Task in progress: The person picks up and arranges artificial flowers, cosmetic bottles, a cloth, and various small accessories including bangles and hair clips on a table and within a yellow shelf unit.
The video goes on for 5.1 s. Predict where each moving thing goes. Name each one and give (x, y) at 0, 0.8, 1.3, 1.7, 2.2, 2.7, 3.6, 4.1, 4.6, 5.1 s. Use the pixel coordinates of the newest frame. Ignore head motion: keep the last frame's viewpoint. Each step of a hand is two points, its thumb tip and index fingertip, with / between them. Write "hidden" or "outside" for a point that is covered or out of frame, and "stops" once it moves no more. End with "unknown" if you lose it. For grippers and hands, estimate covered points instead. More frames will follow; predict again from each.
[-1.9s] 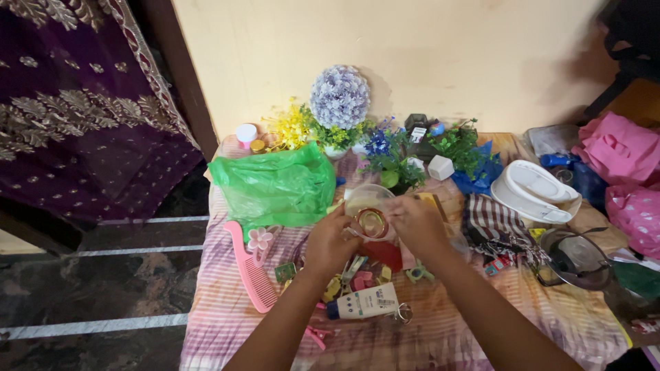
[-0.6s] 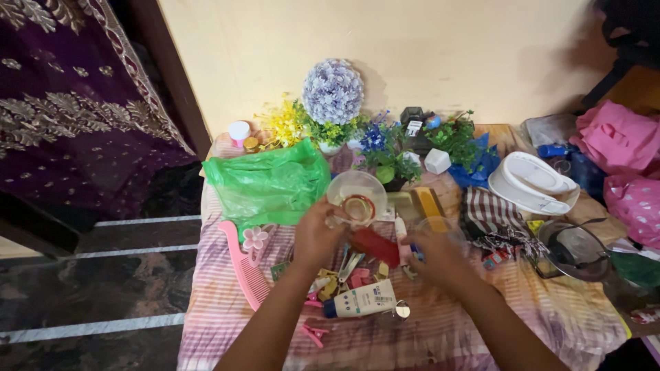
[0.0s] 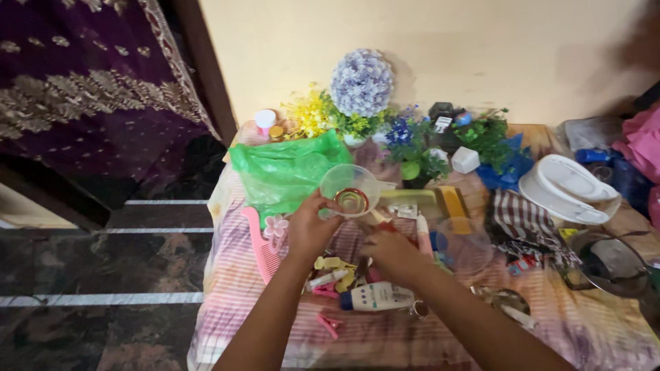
clear plastic tub with bangles: (350, 192) (328, 201) (337, 210) (342, 223) (341, 225) (334, 223) stops
white tube with blue cap: (378, 297) (378, 297) (378, 297) (378, 297) (378, 297) (378, 297) (432, 229) (427, 237) stops
silver snap hair clips: (374, 249) (375, 237) (369, 248) (365, 245) (376, 250) (387, 248) (387, 248) (387, 248) (361, 243) (357, 244)
left hand: (342, 219)/(336, 210) (321, 228)/(316, 220) (326, 234)/(323, 226) (329, 245)/(329, 235) (349, 240)/(335, 209) (379, 261)/(377, 252) (365, 268)/(368, 259) (358, 281)/(363, 274) (355, 277)/(357, 269) (323, 254)/(321, 246)
right hand: (376, 271)/(365, 258) (381, 249)/(380, 235) (378, 250)/(376, 243) (371, 258)/(370, 255) (404, 266)/(403, 264) (403, 288)/(407, 282) (458, 237)/(459, 241) (446, 245)/(455, 235) (366, 271)/(362, 262) (364, 263)/(359, 261)

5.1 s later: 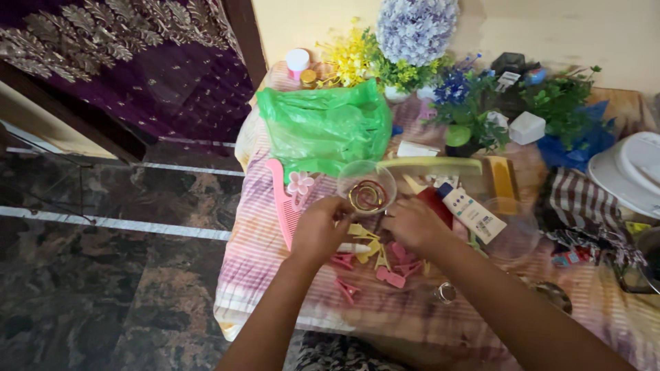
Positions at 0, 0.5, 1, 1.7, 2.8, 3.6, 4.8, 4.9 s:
silver snap hair clips: (393, 215) (388, 215) (387, 230) stops
pale yellow clothespin: (362, 232) (362, 232) (349, 235) (312, 193) (314, 199) stops
small dark hairpin: hidden hidden hidden hidden hidden hidden (345, 207) (362, 199)
left hand: (350, 218)/(349, 209) (334, 231)/(333, 217) (345, 237)/(345, 231) (310, 195)/(303, 191) (322, 224)/(320, 213) (311, 219)/(305, 209) (294, 213)/(285, 205) (293, 214)/(285, 206)
right hand: (392, 231)/(387, 228) (400, 218)/(402, 211) (379, 197)/(376, 189) (372, 197)/(370, 189) (366, 207)/(375, 149) (348, 237)/(346, 231) (348, 214)/(346, 202) (359, 206)/(357, 194)

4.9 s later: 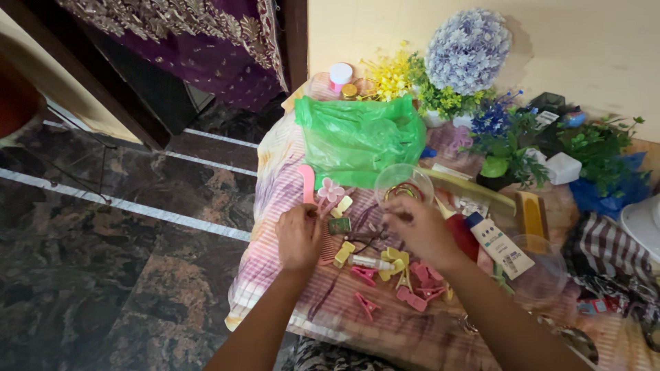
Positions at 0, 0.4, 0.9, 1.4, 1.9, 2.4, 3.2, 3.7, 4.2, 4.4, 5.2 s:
small dark hairpin: (392, 213) (428, 196) (410, 191) hidden hidden hidden hidden hidden hidden hidden hidden
small dark hairpin: hidden hidden hidden hidden hidden hidden (353, 237) (361, 236) (409, 204) (414, 185) (420, 175)
right hand: (388, 219)/(387, 207) (414, 196)/(415, 191) (405, 192)/(409, 189) (394, 198)/(396, 198) (394, 209)/(388, 204) (384, 211)/(389, 208) (370, 249)/(365, 244) (370, 240)/(372, 233) (410, 205)/(402, 198) (423, 186)/(421, 182) (409, 174)/(416, 173)

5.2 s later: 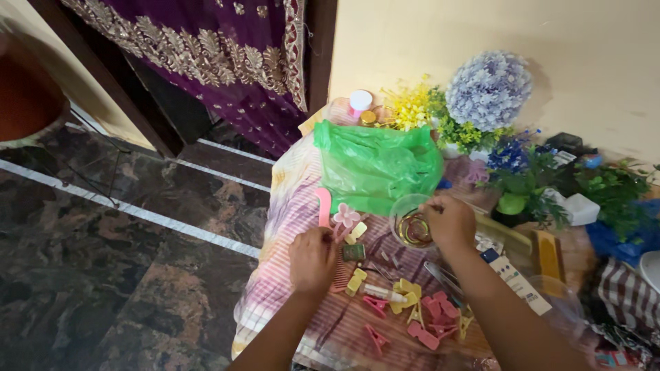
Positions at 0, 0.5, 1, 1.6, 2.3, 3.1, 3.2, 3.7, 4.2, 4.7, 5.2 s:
small dark hairpin: (432, 208) (419, 216) hidden hidden hidden hidden hidden hidden hidden hidden hidden
small metal hair clip: hidden hidden hidden hidden (403, 239) (440, 217) (437, 214) (431, 212) (426, 217) (415, 225) hidden
right hand: (422, 207)/(428, 207) (420, 213)/(420, 209) (370, 274)/(373, 270) (370, 268)/(382, 262) (407, 233)/(407, 225) (442, 218)/(441, 215) (435, 217)/(433, 214) (426, 212)/(424, 209) (422, 217)/(423, 211) (412, 226)/(413, 220) (401, 268)/(398, 268)

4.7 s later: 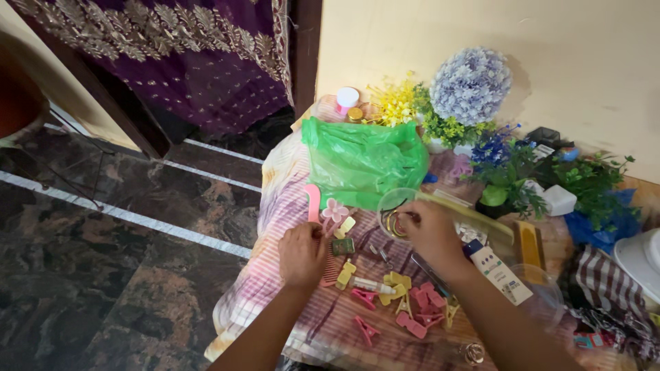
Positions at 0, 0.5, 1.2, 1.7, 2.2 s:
right hand: (401, 218)/(401, 212) (390, 260)/(388, 259) (369, 269)/(375, 259) (388, 244)/(382, 221) (403, 236)/(406, 220)

